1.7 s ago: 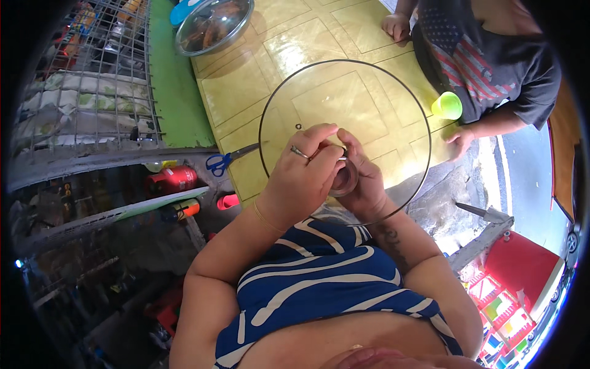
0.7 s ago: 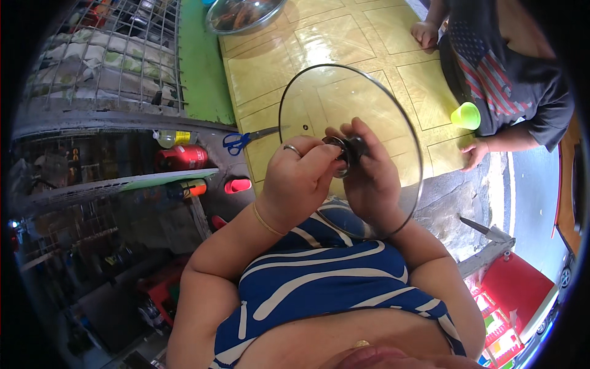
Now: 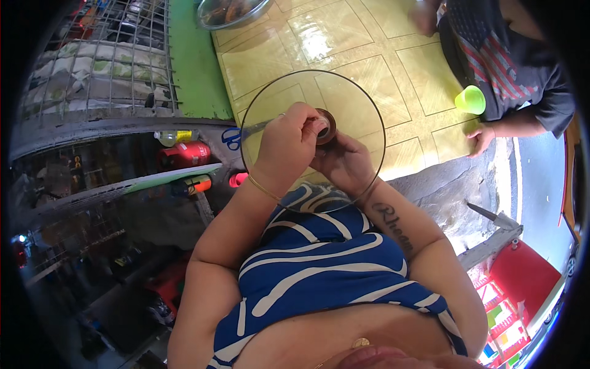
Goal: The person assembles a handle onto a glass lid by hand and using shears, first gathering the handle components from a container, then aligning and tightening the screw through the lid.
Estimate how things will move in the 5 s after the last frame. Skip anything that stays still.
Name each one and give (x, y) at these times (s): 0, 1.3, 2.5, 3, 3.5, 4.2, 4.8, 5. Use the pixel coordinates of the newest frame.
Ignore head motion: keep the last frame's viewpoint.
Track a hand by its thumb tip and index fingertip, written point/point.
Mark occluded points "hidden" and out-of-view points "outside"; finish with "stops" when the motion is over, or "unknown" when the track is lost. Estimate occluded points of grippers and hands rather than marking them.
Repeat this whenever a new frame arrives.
round glass pot lid: (313, 140) (316, 141) (317, 145) (316, 145) (312, 145) (313, 145) (289, 122) (301, 124)
metal knob base ring: (321, 126) (328, 145) (321, 139) (318, 141) (314, 142) (306, 146) (295, 122) (304, 121)
left hand: (320, 122)/(316, 118) (318, 144)/(318, 135) (310, 143)/(309, 136) (303, 149)/(303, 148) (293, 153)/(297, 147) (297, 152)/(298, 150) (302, 141)/(304, 123) (275, 123)/(301, 118)
right hand: (336, 130)/(314, 121) (341, 128)/(320, 122) (340, 134)/(320, 117) (339, 136)/(319, 119) (338, 134)/(316, 119) (338, 135)/(316, 119) (291, 155)/(278, 129) (300, 155)/(285, 134)

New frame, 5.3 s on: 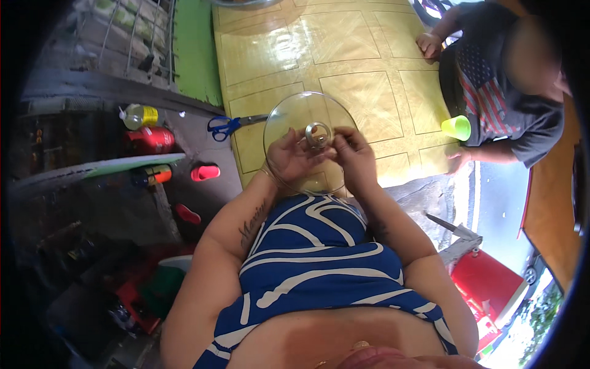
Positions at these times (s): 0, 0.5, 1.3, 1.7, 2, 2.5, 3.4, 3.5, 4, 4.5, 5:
round glass pot lid: (311, 142) (307, 144) (311, 143) (315, 142) (318, 143) (319, 142) (321, 142) (318, 142) (321, 139) (313, 129) (329, 131)
black lid knob: hidden (323, 141) (330, 136) (335, 137) (339, 135) (336, 135) (339, 134) (332, 134) (335, 133) (332, 126) (331, 129)
metal knob base ring: (318, 136) (316, 135) (319, 134) (325, 131) (327, 132) (329, 139) (333, 140) (330, 139) (337, 139) (333, 135) (328, 130)
left hand: (292, 127)/(317, 128) (290, 128)/(315, 130) (311, 141)/(322, 134) (318, 142)/(326, 136) (320, 142)/(326, 137) (320, 140)/(327, 137) (324, 141)/(334, 136) (322, 141)/(332, 136) (328, 135)/(336, 133) (328, 130)/(331, 128) (326, 139)/(332, 135)
right hand: (336, 140)/(333, 131) (322, 150)/(323, 127) (328, 147)/(333, 127) (338, 143)/(341, 129) (340, 132)/(349, 131) (337, 143)/(337, 128) (348, 139)/(354, 130) (336, 142)/(334, 123) (336, 129)/(343, 131) (340, 134)/(339, 115) (348, 134)/(319, 120)

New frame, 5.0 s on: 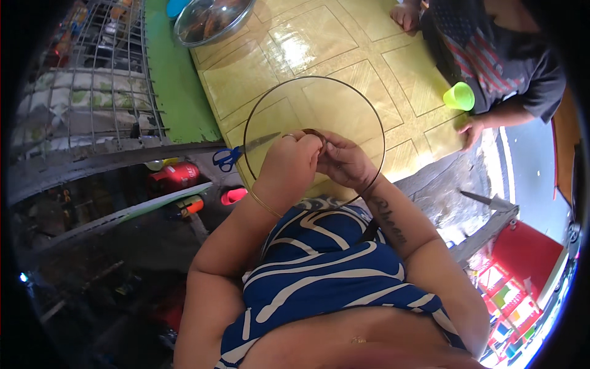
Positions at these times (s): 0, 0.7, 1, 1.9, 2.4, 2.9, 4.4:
round glass pot lid: (314, 143) (317, 148) (314, 149) (304, 155) (289, 161) (291, 153) (324, 145)
black lid knob: (319, 139) (316, 144) (315, 147) (319, 156) (310, 166) (313, 156) (321, 142)
metal knob base ring: (313, 142) (319, 142) (318, 146) (308, 156) (303, 160) (300, 152) (320, 138)
left hand: (313, 152)/(318, 147) (314, 154)/(322, 145) (301, 150)/(308, 143) (298, 159)/(303, 153) (297, 167)/(299, 162) (302, 156)/(309, 148) (312, 149)/(314, 121)
right hand: (332, 142)/(305, 133) (325, 148)/(306, 134) (322, 147)/(302, 136) (325, 135)/(312, 156) (311, 176)/(314, 154) (308, 155)/(316, 151) (335, 141)/(317, 133)

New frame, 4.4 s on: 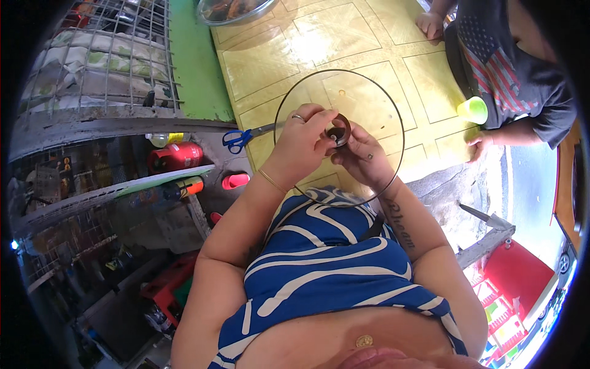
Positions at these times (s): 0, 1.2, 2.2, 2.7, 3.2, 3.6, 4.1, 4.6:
round glass pot lid: (339, 137) (323, 141) (307, 134) (309, 128) (313, 124) (308, 130) (308, 130) (302, 136)
black lid knob: (336, 134) hidden (314, 140) (319, 142) (328, 132) (322, 140) (319, 139) (314, 143)
metal knob base ring: (336, 130) (323, 132) hidden hidden hidden hidden hidden hidden
left hand: (327, 139)/(333, 112) (323, 145)/(323, 138) (325, 135)/(327, 132) (324, 124)/(327, 130) (330, 122)/(332, 128) (320, 125)/(324, 130) (324, 131)/(324, 133) (314, 142)/(315, 142)
right hand: (351, 135)/(333, 125) (333, 134)/(325, 132) (332, 145)/(324, 142) (328, 147)/(323, 132) (326, 133)/(329, 122) (328, 124)/(331, 128) (324, 141)/(327, 118) (322, 151)/(323, 117)

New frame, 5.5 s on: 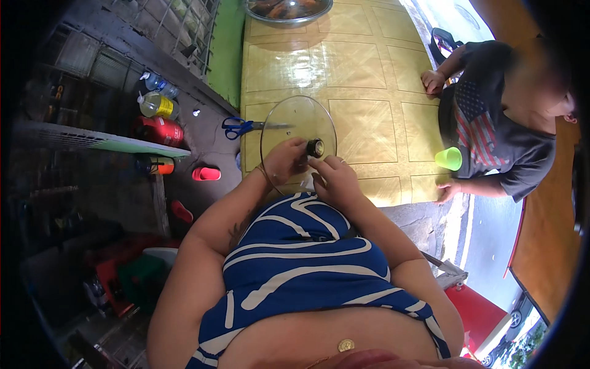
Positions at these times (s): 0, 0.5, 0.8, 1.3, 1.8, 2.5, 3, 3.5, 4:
round glass pot lid: (299, 146) (302, 144) (300, 146) (295, 148) (321, 150) (303, 150) (318, 152) (316, 149) (333, 144)
black lid knob: (315, 148) (321, 148) (331, 127) (347, 97) stops
metal knob base ring: hidden hidden (312, 148) (318, 135) (318, 137) hidden hidden hidden hidden
left hand: (311, 153)/(312, 155) (313, 148)/(315, 152) (308, 165)/(313, 153) (298, 143)/(304, 140) (313, 149)/(317, 133) (295, 161)/(293, 163) (242, 162)/(240, 161) (289, 170)/(281, 168) (293, 176)/(285, 169)
right hand: (319, 177)/(312, 163) (316, 158)/(321, 153) (315, 161)/(320, 138) (318, 157)/(322, 145) (343, 141)/(354, 131) (340, 150)/(345, 148) (355, 155)/(361, 144) (354, 150)/(353, 149) (377, 148)/(374, 152)

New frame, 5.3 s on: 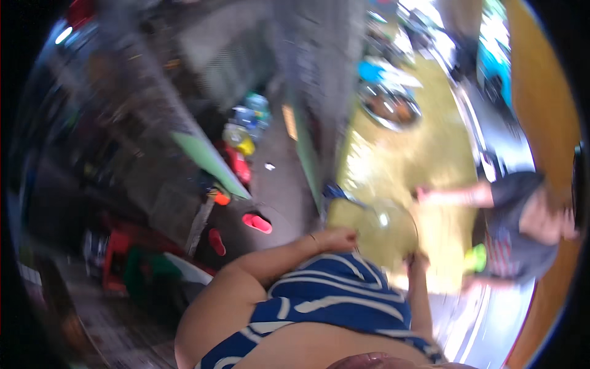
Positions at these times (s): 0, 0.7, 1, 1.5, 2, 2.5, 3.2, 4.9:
round glass pot lid: (384, 235) (377, 237) (380, 245) (380, 237) (379, 239) (379, 238) (379, 237) (407, 218)
black lid knob: (410, 201) (410, 201) (410, 201) (410, 201) (410, 201) (410, 201) (383, 246) (393, 219)
metal knob base ring: hidden (371, 228) (381, 232) (375, 240) hidden hidden hidden hidden
left hand: (356, 246)/(352, 243) (367, 226)/(364, 224) (376, 238)/(381, 233) (369, 244)/(372, 238) (372, 239)/(373, 228) (348, 231)/(343, 225) (351, 233)/(348, 238) (421, 245)/(420, 239)
right hand: (414, 249)/(415, 254) (404, 235)/(409, 231) (399, 245)/(399, 242) (385, 247)/(390, 238) (384, 247)/(393, 238) (386, 249)/(398, 237) (379, 246)/(384, 231) (411, 221)/(408, 208)

